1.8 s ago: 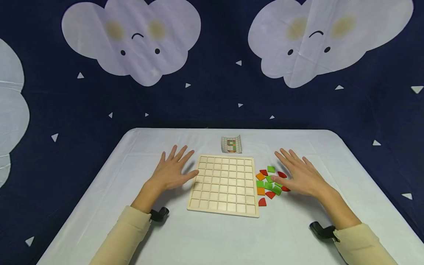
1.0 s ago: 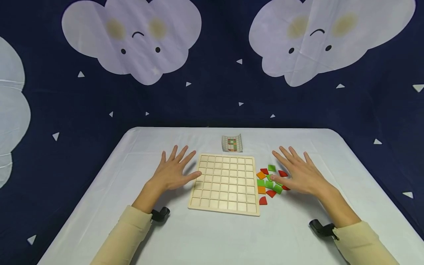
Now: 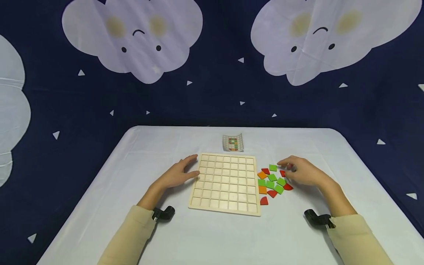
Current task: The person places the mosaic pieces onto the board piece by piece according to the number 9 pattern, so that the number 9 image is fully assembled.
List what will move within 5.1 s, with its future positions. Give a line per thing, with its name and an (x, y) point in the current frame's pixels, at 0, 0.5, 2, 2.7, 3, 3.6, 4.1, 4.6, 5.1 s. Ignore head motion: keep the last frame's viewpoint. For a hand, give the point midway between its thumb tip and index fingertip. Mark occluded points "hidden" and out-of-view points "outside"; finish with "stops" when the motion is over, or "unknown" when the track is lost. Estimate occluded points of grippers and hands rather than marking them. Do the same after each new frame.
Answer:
red quarter-circle mosaic piece: (283, 173) (283, 173) (284, 174) (284, 173) (284, 174) (277, 171) (269, 168) (265, 167) (261, 165)
right hand: (283, 170) (282, 173) (284, 174) (284, 174) (283, 174) (277, 171) (269, 169) (265, 167) (261, 165)

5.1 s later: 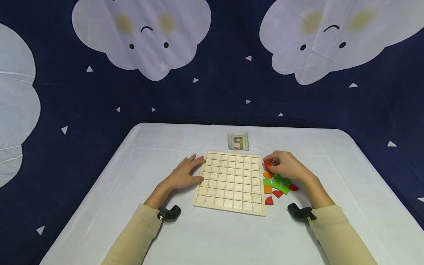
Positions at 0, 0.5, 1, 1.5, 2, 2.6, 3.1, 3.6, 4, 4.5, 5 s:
red quarter-circle mosaic piece: (267, 164) (264, 162) (261, 162) (258, 162) (255, 162) (250, 162) (248, 161) (244, 162) (240, 162) stops
right hand: (267, 165) (263, 163) (260, 162) (257, 163) (253, 163) (249, 163) (246, 163) (243, 163) (239, 163) stops

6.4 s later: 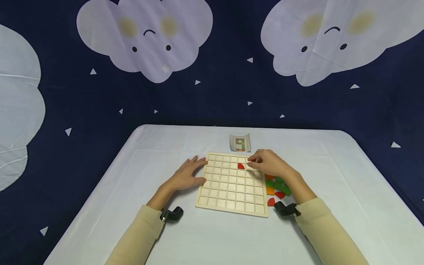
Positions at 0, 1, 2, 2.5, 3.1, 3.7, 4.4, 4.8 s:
right hand: (248, 164) (257, 166) (270, 169) (276, 173) (280, 178) (279, 180) (277, 178) (277, 176)

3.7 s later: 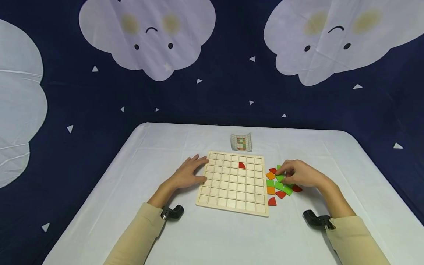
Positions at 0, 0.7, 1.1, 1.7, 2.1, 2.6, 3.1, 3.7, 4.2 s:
green square mosaic piece: (280, 178) (279, 176) (279, 175) (270, 170) (265, 169) (260, 168) (256, 167) (251, 165) (249, 165)
right hand: (280, 180) (278, 177) (278, 176) (269, 171) (263, 170) (258, 169) (255, 168) (249, 166) (248, 165)

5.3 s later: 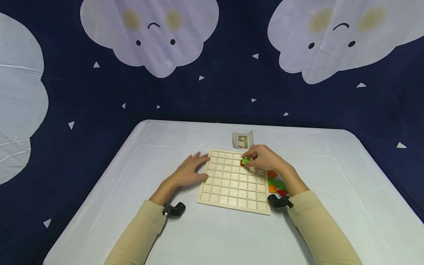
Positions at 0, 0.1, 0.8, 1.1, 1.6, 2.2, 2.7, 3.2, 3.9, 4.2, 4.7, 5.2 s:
green square mosaic piece: (245, 161) (245, 161) (242, 161) (241, 161) (238, 161) stops
right hand: (244, 162) (244, 161) (240, 161) (239, 162) (237, 162) (234, 162) (235, 163) (236, 162) (246, 161) (248, 162) (253, 162) (258, 161)

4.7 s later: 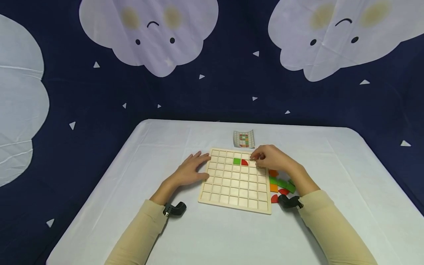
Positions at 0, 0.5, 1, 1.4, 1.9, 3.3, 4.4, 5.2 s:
right hand: (254, 161) (259, 160) (266, 162) (269, 163) (272, 166) stops

